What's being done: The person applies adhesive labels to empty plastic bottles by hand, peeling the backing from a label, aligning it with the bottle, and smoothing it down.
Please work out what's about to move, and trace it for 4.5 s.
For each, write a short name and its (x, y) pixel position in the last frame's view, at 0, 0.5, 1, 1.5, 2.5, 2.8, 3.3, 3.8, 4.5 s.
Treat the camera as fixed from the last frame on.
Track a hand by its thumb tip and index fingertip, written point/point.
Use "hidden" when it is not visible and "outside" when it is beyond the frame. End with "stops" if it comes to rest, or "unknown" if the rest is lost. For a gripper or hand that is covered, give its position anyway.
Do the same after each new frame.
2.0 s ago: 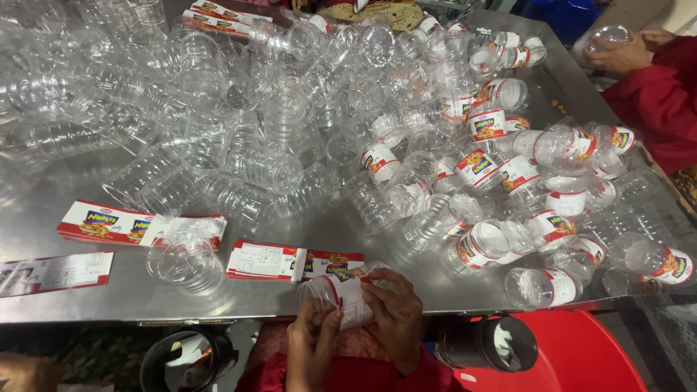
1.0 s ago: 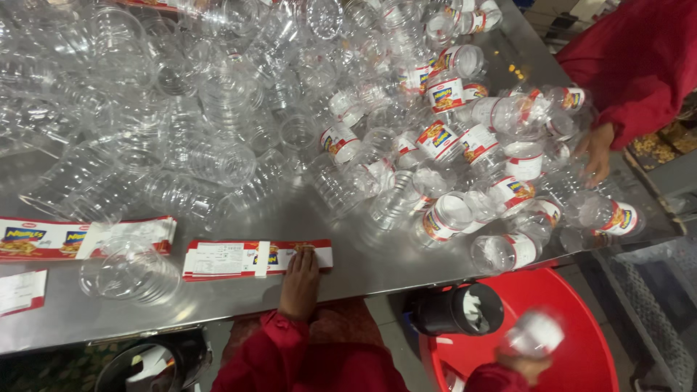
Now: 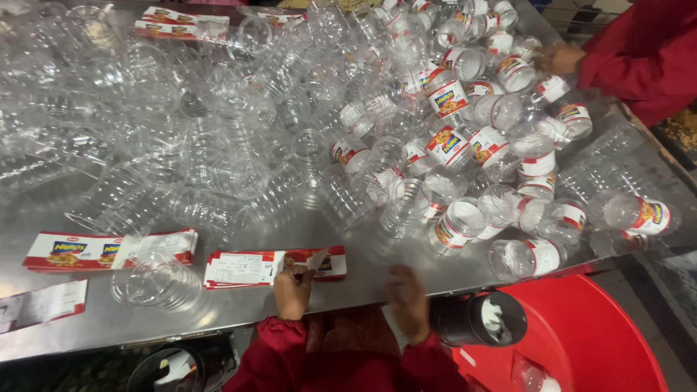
red and white label: (281, 266) (279, 266) (281, 267) (305, 260) (337, 334) (339, 335) (338, 342) (347, 317) (332, 305)
left hand: (312, 271)/(307, 270) (315, 269)/(303, 275) (317, 273)/(305, 273) (318, 268)/(318, 259) (331, 324)/(330, 323) (333, 326)/(335, 322) (336, 332)/(341, 325) (332, 328)/(326, 314) (330, 330)/(319, 280)
right hand: (389, 282)/(393, 273) (327, 297)/(325, 267) (329, 292)/(329, 265) (329, 293)/(328, 271) (345, 302)/(343, 287) (338, 310)/(339, 299) (338, 323)/(332, 309) (401, 272)/(392, 278) (342, 336)/(350, 311)

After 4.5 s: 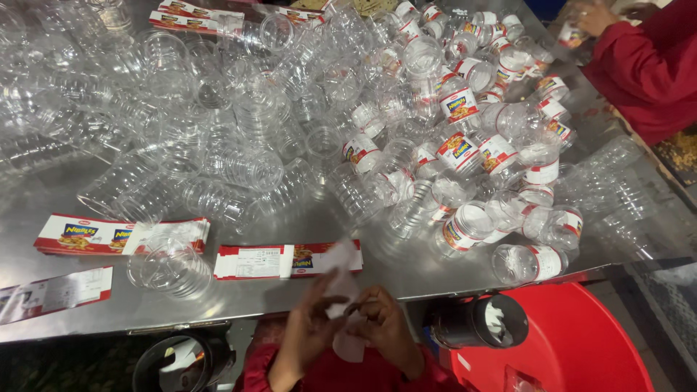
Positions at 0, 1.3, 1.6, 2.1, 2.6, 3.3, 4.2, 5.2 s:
red and white label: (344, 296) (330, 288) (333, 289) (344, 298) (328, 286) (333, 294) (342, 313) (332, 307)
white backing strip: hidden hidden hidden hidden hidden hidden (361, 318) (439, 304)
left hand: (342, 320)/(333, 270) (339, 311)/(319, 271) (341, 314)/(323, 276) (348, 318)/(332, 282) (342, 321)/(327, 280) (348, 324)/(330, 285) (353, 332)/(335, 296) (323, 320)/(316, 289)
right hand: (352, 327)/(361, 303) (358, 308)/(347, 297) (355, 306)/(349, 300) (364, 298)/(361, 302) (351, 320)/(353, 307) (355, 324)/(352, 315) (359, 333)/(355, 324) (450, 290)/(441, 299)

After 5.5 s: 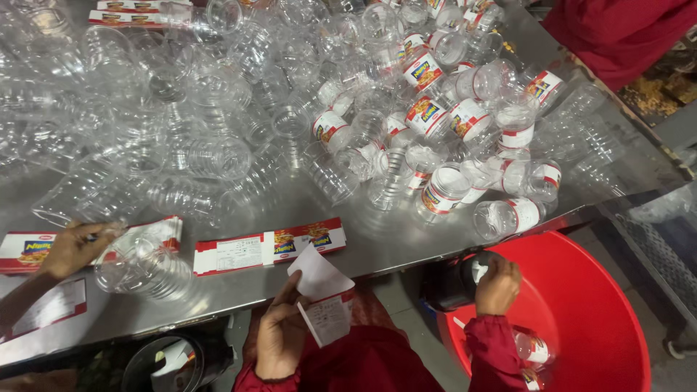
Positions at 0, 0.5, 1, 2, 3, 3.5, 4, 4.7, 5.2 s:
clear plastic jar: (144, 269) (144, 269) (144, 269) (263, 284) (332, 349) (333, 345) (316, 309) (320, 301) (321, 303)
red and white label: (323, 292) (336, 311) (347, 358) (407, 309) (344, 345) (335, 340) (291, 296) (317, 302) (323, 302)
left hand: (294, 307)/(300, 274) (302, 330)/(324, 300) (292, 321)/(311, 309) (274, 272)/(230, 246) (327, 344)/(322, 308) (325, 338)/(322, 303) (266, 297)/(275, 302) (291, 314)/(297, 321) (326, 325)/(307, 313)
right hand: (492, 261)/(492, 256) (475, 261)/(478, 257) (356, 330)/(352, 333) (416, 280)/(412, 286) (350, 324)/(356, 321) (348, 318)/(357, 308) (339, 335)/(326, 304) (351, 318)/(339, 305) (339, 305)/(349, 283)

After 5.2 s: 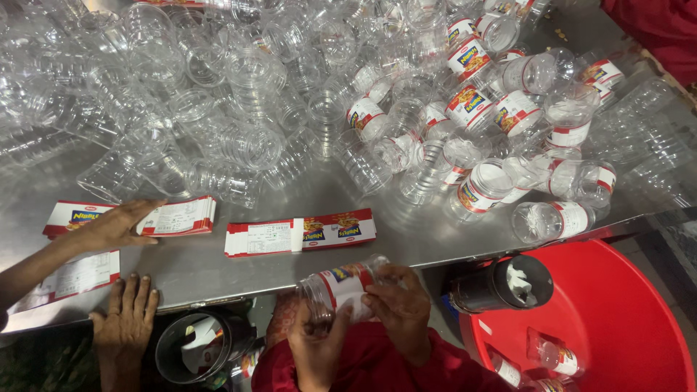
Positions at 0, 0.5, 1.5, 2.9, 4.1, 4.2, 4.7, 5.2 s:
clear plastic jar: (346, 292) (468, 239) hidden hidden hidden hidden hidden hidden
red and white label: (348, 291) (461, 236) hidden hidden hidden hidden hidden hidden
red and white label: (305, 233) (305, 233) (312, 210) (279, 259) (364, 299) (367, 304) (370, 297) (300, 287)
left hand: (350, 314)/(331, 301) (151, 295)/(170, 269) (318, 228)/(315, 237) (271, 276)/(269, 284) (354, 302)/(353, 297) (354, 303)/(353, 297) (356, 304)/(352, 295) (284, 285)/(258, 259)
right hand: (365, 296)/(376, 273) (484, 264)/(512, 245) (574, 290)/(574, 287) (347, 247)/(327, 235) (356, 284)/(358, 276) (355, 295)/(358, 284) (395, 263)/(389, 271) (356, 306)/(350, 281)

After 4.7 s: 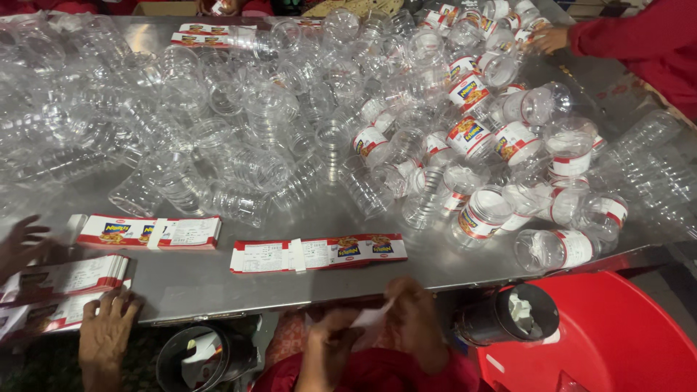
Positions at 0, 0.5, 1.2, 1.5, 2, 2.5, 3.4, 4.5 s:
red and white label: (370, 319) (302, 305) (346, 299) (347, 301) (357, 302) (340, 297) (392, 377) (442, 327)
clear plastic jar: (234, 205) (234, 205) (234, 205) (234, 205) (234, 205) (234, 205) (234, 205) (353, 354)
white backing strip: hidden hidden hidden hidden (375, 305) (527, 303) hidden hidden
left hand: (357, 328)/(354, 318) (287, 304)/(264, 276) (355, 326)/(340, 284) (354, 329)/(342, 286) (358, 331)/(348, 290) (323, 318)/(322, 281) (354, 374)/(382, 368) (333, 315)/(334, 310)
right hand: (398, 288)/(392, 296) (358, 330)/(353, 304) (359, 329)/(360, 316) (364, 324)/(361, 316) (384, 303)/(383, 315) (526, 288)/(525, 292) (388, 365)/(376, 356) (451, 307)/(452, 309)

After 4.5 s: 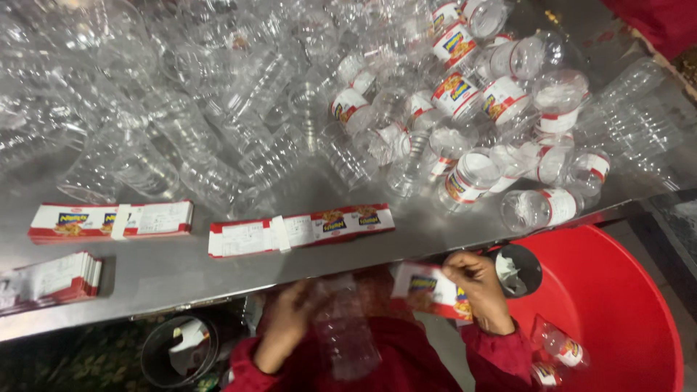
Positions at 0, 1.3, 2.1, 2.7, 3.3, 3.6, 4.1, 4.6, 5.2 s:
red and white label: (432, 292) (362, 331) (329, 297) (340, 290) (425, 244) (620, 275) hidden hidden hidden
clear plastic jar: (344, 324) (359, 341) (322, 270) (340, 290) (427, 247) (611, 280) (498, 318) stops
red and white label: (335, 223) (335, 223) (335, 223) (335, 223) (335, 223) (335, 223) (352, 221) (348, 219) (370, 252)
left hand: (321, 288)/(323, 283) (349, 335)/(346, 293) (286, 279)/(298, 282) (317, 297)/(321, 305) (320, 296)/(312, 281) (335, 256)/(318, 232) (327, 243)/(331, 232) (329, 230)/(326, 233) (365, 259)/(354, 260)
right hand: (441, 271)/(442, 274) (376, 311)/(385, 299) (358, 330)/(359, 296) (364, 298)/(358, 284) (450, 258)/(471, 235) (625, 295)/(622, 282) (589, 284)/(584, 277) (439, 260)/(442, 250) (342, 262)/(339, 243)

